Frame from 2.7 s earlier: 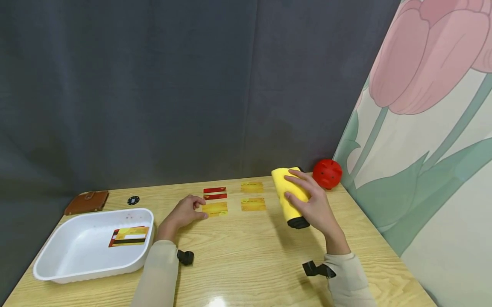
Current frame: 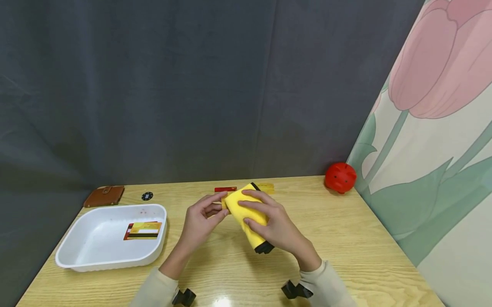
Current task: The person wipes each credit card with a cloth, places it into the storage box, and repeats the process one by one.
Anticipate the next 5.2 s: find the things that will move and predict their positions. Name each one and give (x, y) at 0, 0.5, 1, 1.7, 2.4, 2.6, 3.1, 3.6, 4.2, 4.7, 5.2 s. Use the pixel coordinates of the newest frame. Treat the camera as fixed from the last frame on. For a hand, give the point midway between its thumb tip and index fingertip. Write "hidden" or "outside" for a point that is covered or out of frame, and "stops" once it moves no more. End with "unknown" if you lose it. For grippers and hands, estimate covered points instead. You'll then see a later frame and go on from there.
folded yellow cloth with black edge: (251, 217) (258, 210) (284, 199) (286, 199) (285, 199) (285, 199) (285, 199) (281, 202) (257, 216) (252, 217) (259, 211)
yellow credit card: (226, 203) (235, 203) (238, 202) (234, 200) (233, 202) (230, 200) (228, 195) (232, 197) (229, 203) (226, 203) (235, 203)
left hand: (234, 202) (234, 203) (233, 204) (227, 200) (225, 202) (223, 200) (219, 194) (228, 200) (233, 202) (235, 203) (237, 204)
right hand: (246, 213) (255, 205) (281, 191) (284, 190) (284, 190) (284, 190) (284, 190) (279, 192) (252, 211) (247, 213) (256, 205)

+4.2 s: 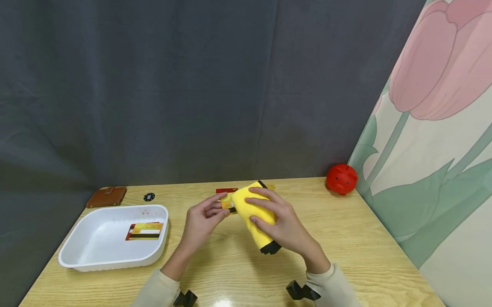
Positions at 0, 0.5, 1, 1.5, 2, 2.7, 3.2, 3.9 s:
folded yellow cloth with black edge: (258, 217) (253, 218) (260, 212) (278, 203) (289, 200) (298, 197) stops
yellow credit card: (230, 204) (227, 203) (236, 203) (238, 199) (215, 190) (149, 208) (141, 222) (145, 227)
left hand: (234, 203) (236, 204) (238, 204) (233, 201) (208, 193) (142, 208) (135, 215) (144, 215)
right hand: (253, 211) (248, 214) (257, 206) (275, 195) (287, 190) (297, 186) stops

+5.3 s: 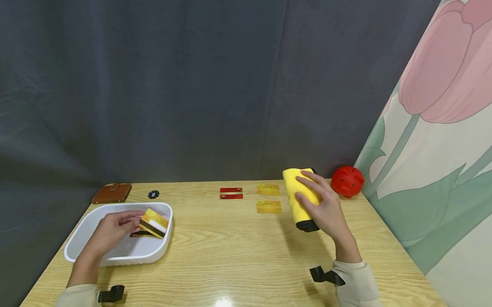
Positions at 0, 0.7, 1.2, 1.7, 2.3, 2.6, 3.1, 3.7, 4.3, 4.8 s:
yellow credit card: (154, 223) (153, 226) (152, 226) (149, 235) stops
left hand: (148, 218) (145, 223) (145, 227) (159, 212) (221, 193) (229, 189) (230, 191) (230, 192) (229, 195) (224, 191)

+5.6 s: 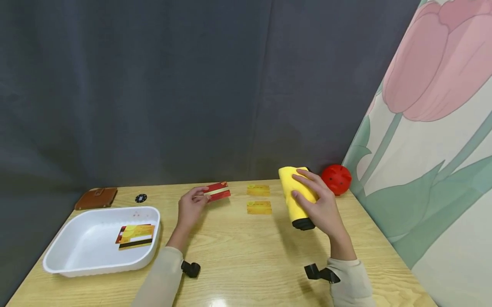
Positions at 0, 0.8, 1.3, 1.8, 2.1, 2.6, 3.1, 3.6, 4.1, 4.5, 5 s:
folded yellow cloth with black edge: (298, 198) (277, 205) (260, 213) (248, 218) (250, 217) (264, 208) (280, 201) stops
red credit card: (217, 192) (219, 199) (228, 200) (223, 202) (224, 202) (233, 200) (232, 205) (233, 200) (225, 199) stops
left hand: (215, 193) (216, 202) (227, 202) (232, 203) (233, 202) (230, 201) (227, 204) (224, 204) (220, 201) (217, 200) (218, 197)
right hand: (298, 186) (276, 194) (257, 205) (244, 212) (246, 210) (263, 199) (280, 190) (283, 189) stops

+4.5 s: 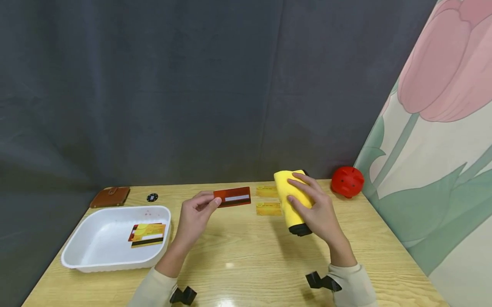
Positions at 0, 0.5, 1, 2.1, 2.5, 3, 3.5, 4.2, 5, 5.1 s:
folded yellow cloth with black edge: (294, 202) (293, 201) (291, 203) (257, 220) (259, 217) (273, 209) (289, 203) (300, 199) (305, 199) (304, 199)
red credit card: (232, 197) (233, 196) (237, 200) (231, 202) (233, 203) (243, 203) (240, 203) (175, 207) (143, 217) (144, 216)
left hand: (227, 200) (227, 197) (233, 200) (240, 203) (241, 203) (240, 203) (235, 203) (169, 205) (135, 214) (134, 215)
right hand: (294, 191) (293, 190) (291, 192) (254, 215) (256, 211) (272, 200) (288, 192) (301, 188) (305, 188) (305, 188)

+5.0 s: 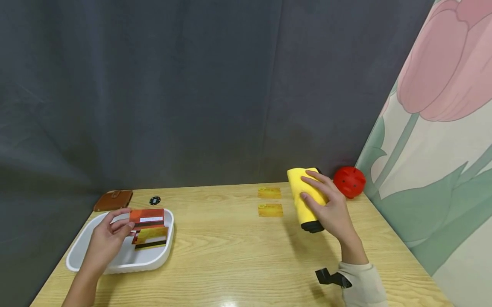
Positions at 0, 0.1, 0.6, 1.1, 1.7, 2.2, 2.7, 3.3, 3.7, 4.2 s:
red credit card: (147, 219) (147, 219) (147, 224) (155, 226) (156, 230) (155, 232) (152, 238) stops
left hand: (138, 216) (138, 217) (139, 222) (147, 222) (149, 225) (148, 229) (155, 226) (220, 210) (255, 206) (269, 209)

